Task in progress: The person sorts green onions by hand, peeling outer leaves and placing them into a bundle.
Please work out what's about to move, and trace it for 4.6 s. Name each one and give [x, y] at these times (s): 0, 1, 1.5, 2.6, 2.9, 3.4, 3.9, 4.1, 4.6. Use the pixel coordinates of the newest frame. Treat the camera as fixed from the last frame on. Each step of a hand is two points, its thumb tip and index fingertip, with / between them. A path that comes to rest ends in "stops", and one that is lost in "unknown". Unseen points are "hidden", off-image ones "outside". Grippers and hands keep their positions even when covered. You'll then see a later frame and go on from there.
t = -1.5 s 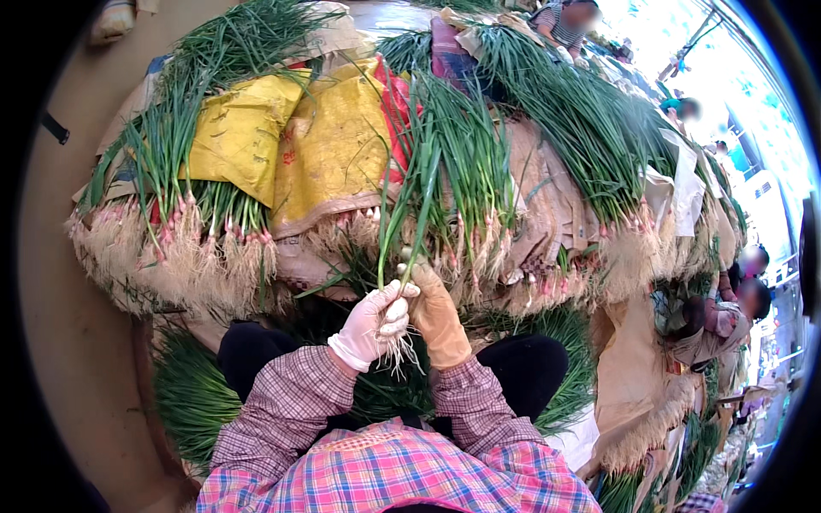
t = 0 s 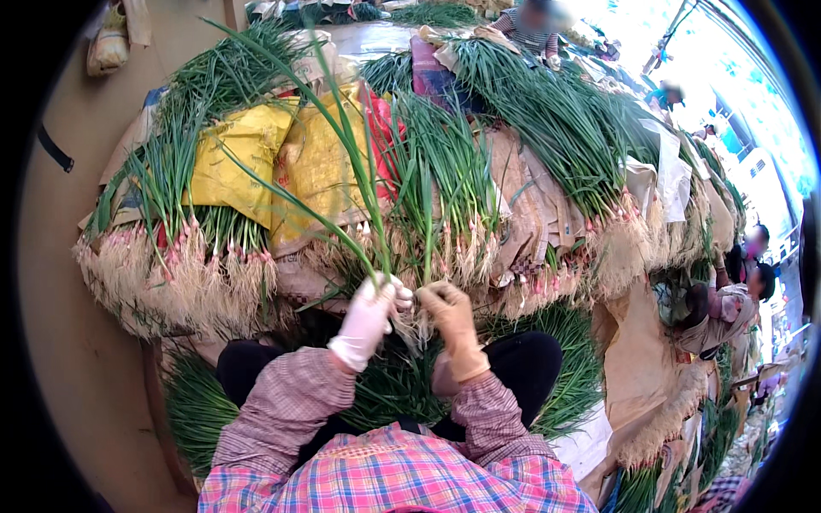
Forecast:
bundle of peeled green onions: [372, 237] [389, 263] [387, 271] [337, 259] [347, 260] [322, 250] [352, 253] [365, 262] [366, 267]
left hand: [390, 277]/[400, 280] [402, 311]/[401, 298] [393, 311]/[384, 297] [366, 277]/[381, 274] [379, 291]/[381, 288] [343, 269]/[347, 268] [375, 283]/[380, 279] [384, 297]/[386, 282] [378, 293]/[385, 283]
right hand: [422, 290]/[422, 292] [392, 287]/[396, 273] [457, 338]/[460, 331] [446, 254]/[452, 253] [436, 269]/[425, 269] [415, 414]/[411, 408] [423, 270]/[421, 273] [395, 281]/[399, 269] [391, 285]/[381, 270]

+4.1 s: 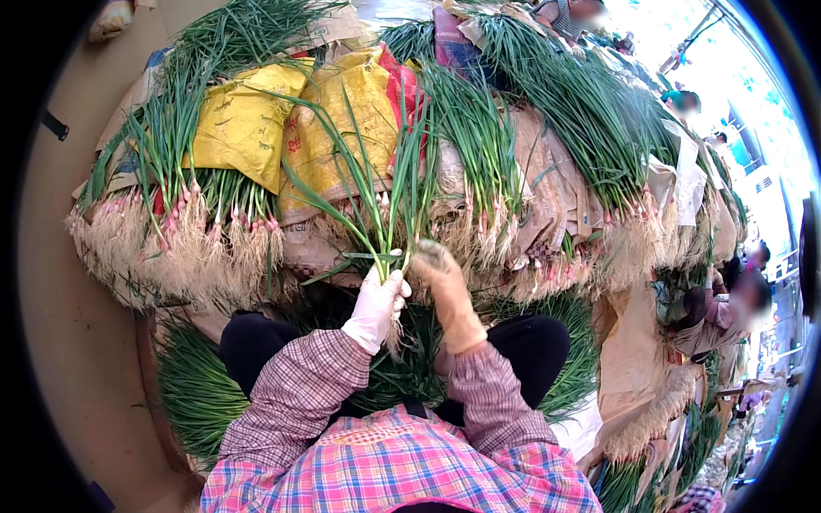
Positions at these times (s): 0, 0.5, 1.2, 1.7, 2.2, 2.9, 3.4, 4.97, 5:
left hand: [399, 272]/[401, 256] [393, 268]/[401, 258] [392, 260]/[413, 259] [408, 262]/[408, 259] [416, 276]/[413, 268] [396, 265]/[401, 249] [397, 256]/[406, 247] [423, 269]/[422, 269] [423, 268]/[422, 268]
right hand: [412, 256]/[416, 243] [409, 260]/[397, 243] [404, 331]/[407, 322] [414, 262]/[415, 256] [446, 232]/[436, 234] [441, 236]/[449, 230] [481, 213]/[489, 210] [441, 231]/[438, 228] [442, 232]/[438, 228]

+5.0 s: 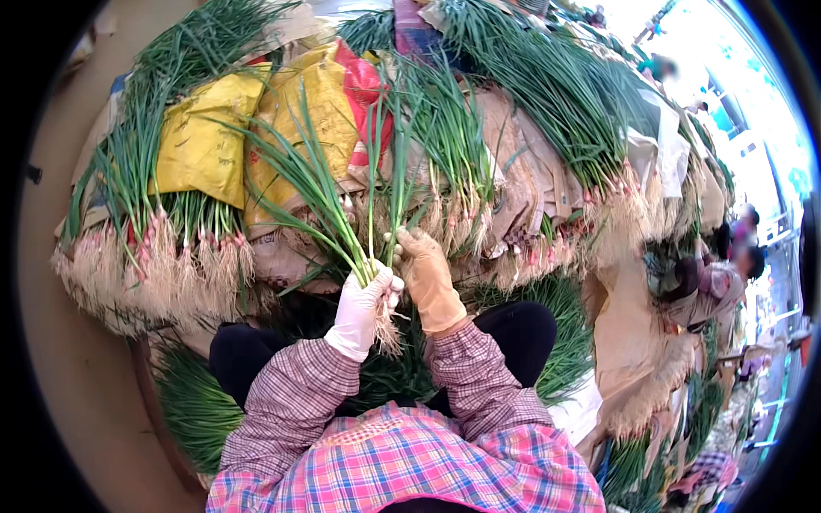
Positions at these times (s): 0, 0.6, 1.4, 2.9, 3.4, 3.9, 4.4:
bundle of peeled green onions: [344, 233] [351, 231] [345, 238] [328, 235] [314, 226] [331, 235] [337, 237]
left hand: [387, 271]/[386, 270] [387, 264]/[391, 258] [386, 275]/[384, 266] [360, 273]/[384, 261] [371, 265]/[371, 256] [381, 269]/[375, 258] [376, 268]/[381, 266]
right hand: [404, 229]/[401, 226] [427, 213]/[432, 214] [418, 216]/[419, 207] [407, 221]/[404, 217] [418, 206]/[426, 207] [382, 240]/[377, 240] [391, 239]/[382, 243]

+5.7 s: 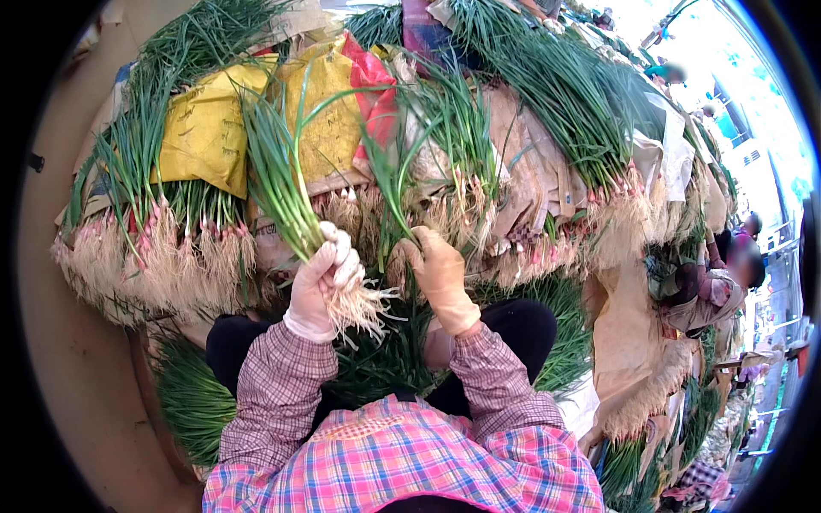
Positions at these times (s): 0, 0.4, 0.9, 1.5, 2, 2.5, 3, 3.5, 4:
bundle of peeled green onions: [295, 212] [304, 219] [302, 218] [303, 211] [308, 225] [333, 230] [357, 236] [346, 233] [348, 238]
thin green onion stalk: hidden [465, 162] [579, 239] hidden hidden hidden hidden hidden hidden
left hand: [326, 243]/[333, 235] [340, 245]/[346, 233] [337, 247]/[344, 235] [335, 239]/[343, 225] [340, 245]/[350, 235] [368, 259]/[375, 252] [402, 277]/[402, 274] [387, 279]/[391, 277] [382, 279]/[382, 271]
right hand: [412, 240]/[417, 233] [455, 202]/[460, 199] [595, 297]/[590, 288] [466, 179]/[478, 179] [424, 224]/[427, 225] [471, 226]/[469, 222] [415, 274]/[417, 263] [400, 246]/[384, 245] [429, 222]/[415, 218]

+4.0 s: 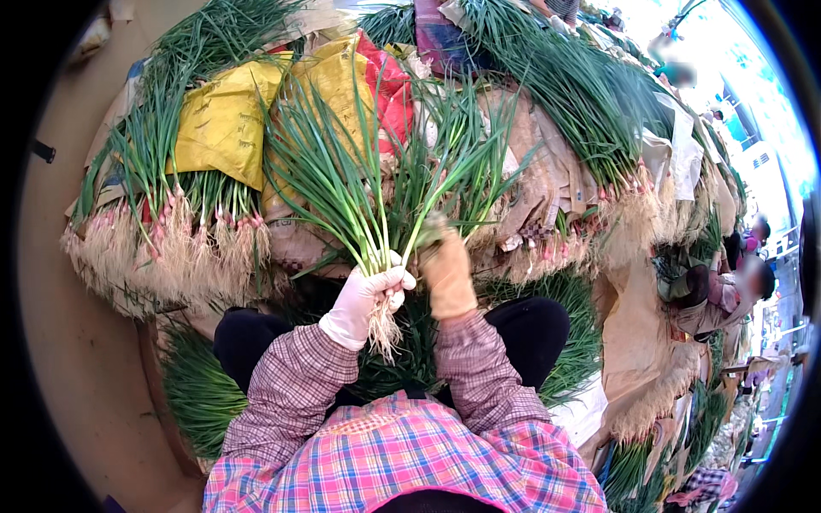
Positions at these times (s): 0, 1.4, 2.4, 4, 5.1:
bundle of peeled green onions: [367, 228] [372, 234] [326, 206] [348, 229] [304, 208]
left hand: [399, 269]/[400, 262] [414, 278]/[413, 278] [365, 239]/[370, 220] [386, 263]/[388, 255] [331, 247]/[347, 249]
right hand: [446, 216]/[433, 212] [423, 241]/[423, 239] [436, 176]/[440, 173] [426, 218]/[414, 217] [460, 214]/[464, 203]

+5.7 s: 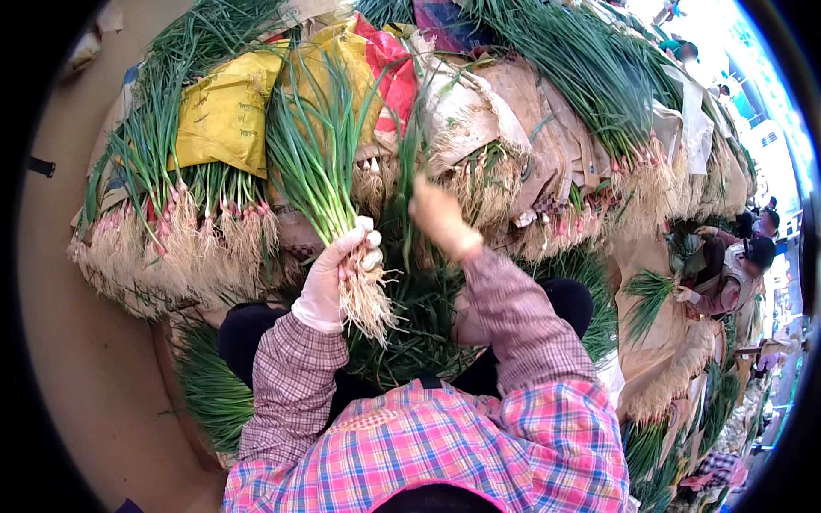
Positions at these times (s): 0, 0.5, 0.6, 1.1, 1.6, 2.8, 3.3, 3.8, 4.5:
bundle of peeled green onions: [328, 205] [327, 202] [335, 208] [273, 201] [284, 193] [182, 52] [137, 96] [133, 94] [141, 158]
yellow and red woven sack: [349, 92] [349, 92] [349, 92] [349, 89] [354, 88] [312, 10] [275, 61] [281, 57] [268, 88]
left hand: [356, 233]/[369, 227] [356, 238]/[376, 233] [365, 244]/[383, 239] [326, 265]/[338, 236] [354, 234]/[349, 207] [195, 43]/[198, 38] [146, 87]/[150, 79] [143, 83]/[148, 75] [165, 162]/[168, 147]
right hand: [415, 210]/[421, 198] [374, 233]/[363, 240] [406, 217]/[403, 229] [385, 113]/[400, 116] [442, 54]/[426, 49] [417, 29]/[408, 23] [471, 87]/[465, 69] [477, 76]/[477, 65] [350, 178]/[354, 175]

